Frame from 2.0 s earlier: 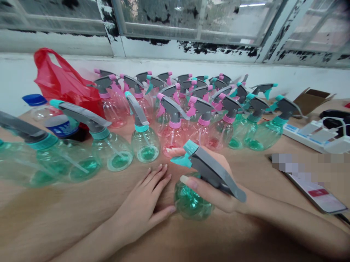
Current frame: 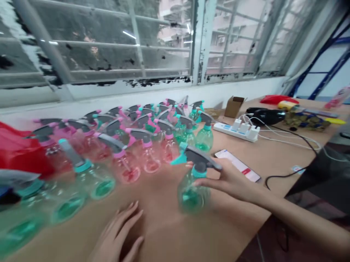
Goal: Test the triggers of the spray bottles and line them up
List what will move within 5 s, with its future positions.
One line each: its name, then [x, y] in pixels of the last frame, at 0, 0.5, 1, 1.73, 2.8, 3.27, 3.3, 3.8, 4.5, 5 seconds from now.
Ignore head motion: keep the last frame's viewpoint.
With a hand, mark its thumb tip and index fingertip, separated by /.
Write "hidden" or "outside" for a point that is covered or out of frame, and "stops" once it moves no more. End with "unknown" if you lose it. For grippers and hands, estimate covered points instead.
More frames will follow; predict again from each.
green spray bottle with grey and teal trigger: [194, 183] [227, 127] [219, 131] [220, 134] stops
green spray bottle with grey and teal trigger: [14, 227] [14, 227] [14, 227] [14, 227] outside outside outside [97, 247] [142, 205] [141, 202]
right hand: [195, 185]/[189, 167] [230, 119]/[229, 116] [218, 124]/[217, 122] [174, 170]/[173, 165] outside outside outside outside/[71, 227] [128, 201]/[125, 190] [130, 196]/[133, 195]

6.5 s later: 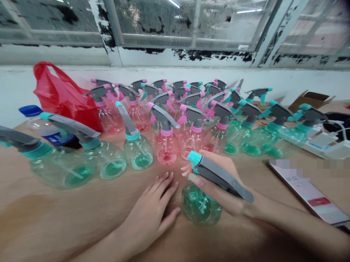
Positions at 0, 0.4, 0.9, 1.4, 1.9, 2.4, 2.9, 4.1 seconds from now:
right hand: [193, 179]/[188, 178] [191, 181]/[182, 170] [189, 184]/[186, 172] [189, 181]/[183, 165] [190, 183]/[183, 166] [193, 173]/[197, 179] [190, 180]/[184, 167] [191, 181]/[187, 170]

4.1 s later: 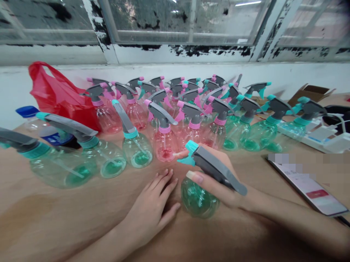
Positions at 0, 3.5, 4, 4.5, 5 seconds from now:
green spray bottle with grey and teal trigger: [201, 185] [15, 181] stops
green spray bottle with grey and teal trigger: [55, 160] [203, 218] [193, 197] [188, 189] [193, 187]
right hand: [188, 177]/[183, 166] [190, 224]/[176, 166] [189, 180]/[172, 168] [179, 177]/[166, 162] [179, 173]/[180, 170]

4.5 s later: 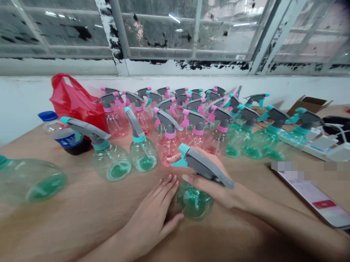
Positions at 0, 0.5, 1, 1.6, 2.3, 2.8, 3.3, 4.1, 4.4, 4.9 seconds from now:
right hand: [186, 178]/[174, 163] [186, 174]/[188, 171] [185, 178]/[178, 160] [181, 178]/[188, 171] [184, 173]/[181, 164] [184, 173]/[188, 173] [184, 175]/[180, 162] [185, 176]/[182, 167] [187, 179]/[188, 179] [186, 179]/[182, 169]

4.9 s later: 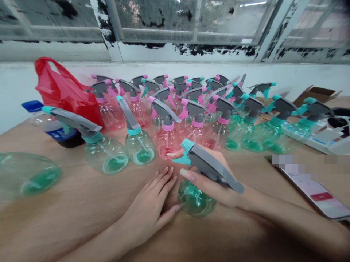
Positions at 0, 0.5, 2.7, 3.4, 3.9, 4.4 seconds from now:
green spray bottle with grey and teal trigger: [198, 185] [198, 185] [70, 231] [63, 170] [61, 166] [58, 158]
green spray bottle with grey and teal trigger: [104, 148] [104, 148] [104, 148] [96, 159] [92, 175] [113, 219]
left hand: [176, 205]/[177, 178] [177, 205]/[180, 178] [72, 251]/[48, 214] [61, 179]/[45, 172] [55, 174]/[32, 158] unknown
right hand: [182, 175]/[178, 164] [182, 175]/[177, 164] outside/[14, 236] [72, 135]/[92, 128] [69, 150]/[92, 146] [98, 199]/[116, 195]

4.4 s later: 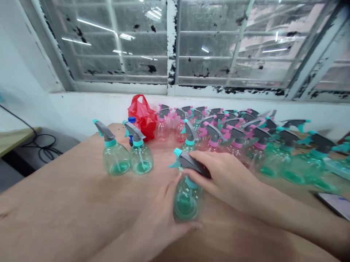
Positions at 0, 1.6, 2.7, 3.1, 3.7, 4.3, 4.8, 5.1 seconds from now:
green spray bottle with grey and teal trigger: [188, 189] [239, 182] [244, 186] [245, 186] [247, 185] stops
right hand: [188, 171]/[195, 172] [235, 163]/[231, 160] [240, 166]/[234, 162] unknown

